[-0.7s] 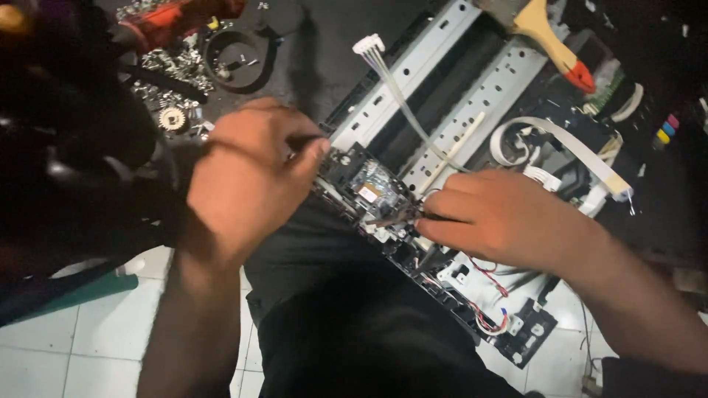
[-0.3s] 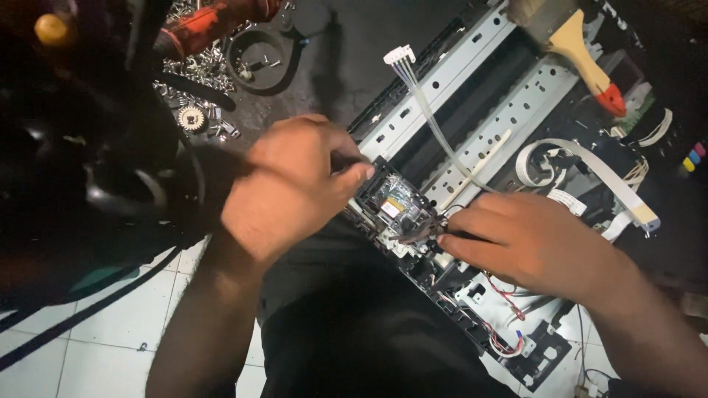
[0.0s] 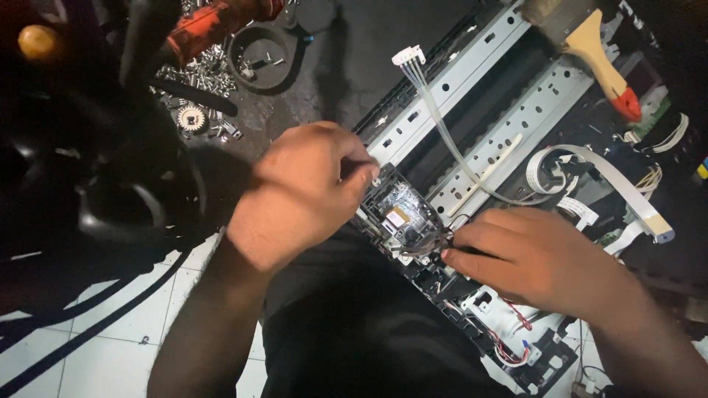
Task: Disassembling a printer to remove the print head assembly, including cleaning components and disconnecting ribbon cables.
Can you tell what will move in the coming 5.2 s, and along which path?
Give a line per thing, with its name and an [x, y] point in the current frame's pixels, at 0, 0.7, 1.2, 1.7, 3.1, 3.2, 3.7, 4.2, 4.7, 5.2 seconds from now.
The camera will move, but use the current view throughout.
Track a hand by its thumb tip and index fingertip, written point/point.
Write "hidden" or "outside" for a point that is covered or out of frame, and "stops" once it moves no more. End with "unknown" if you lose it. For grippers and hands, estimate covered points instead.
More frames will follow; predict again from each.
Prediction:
black print head assembly with circuit board: [400, 216] [403, 214] [401, 214] [401, 211] [414, 212] [413, 213] [417, 214] stops
left hand: [372, 171]/[360, 175] [371, 170]/[366, 173] [376, 176]/[364, 171] [371, 176]/[368, 172] [384, 159]/[374, 169] [386, 161]/[370, 170] [384, 166]/[378, 173] [406, 187]/[391, 184] [390, 177]/[380, 167] [389, 189]/[380, 172]
right hand: [473, 257]/[449, 255] [483, 248]/[455, 256] [466, 257]/[451, 255] [460, 262]/[453, 259] [474, 257]/[466, 262] [474, 259]/[469, 264] [472, 263]/[472, 264] [471, 266]/[477, 270] stops

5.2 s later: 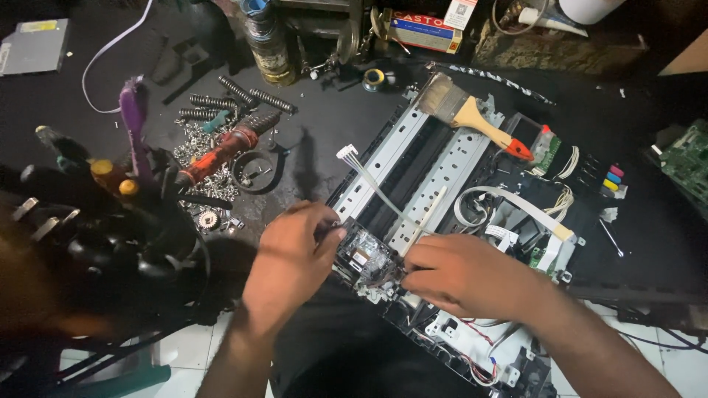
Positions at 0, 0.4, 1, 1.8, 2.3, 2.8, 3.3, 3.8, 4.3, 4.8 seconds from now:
left hand: [340, 236]/[335, 226] [340, 235]/[335, 221] [342, 237]/[337, 221] [339, 229]/[338, 211] [335, 231]/[335, 217] [331, 230]/[329, 218] [332, 229]/[335, 214] [326, 236]/[320, 223] [324, 235]/[321, 226] [319, 232]/[327, 225]
right hand: [418, 283]/[416, 289] [418, 286]/[413, 291] [420, 294]/[415, 287] [414, 287]/[410, 280] [413, 277]/[413, 277] [410, 278]/[408, 262] [414, 266]/[398, 265] [414, 264]/[396, 272] [412, 268]/[405, 275] [414, 271]/[397, 268]

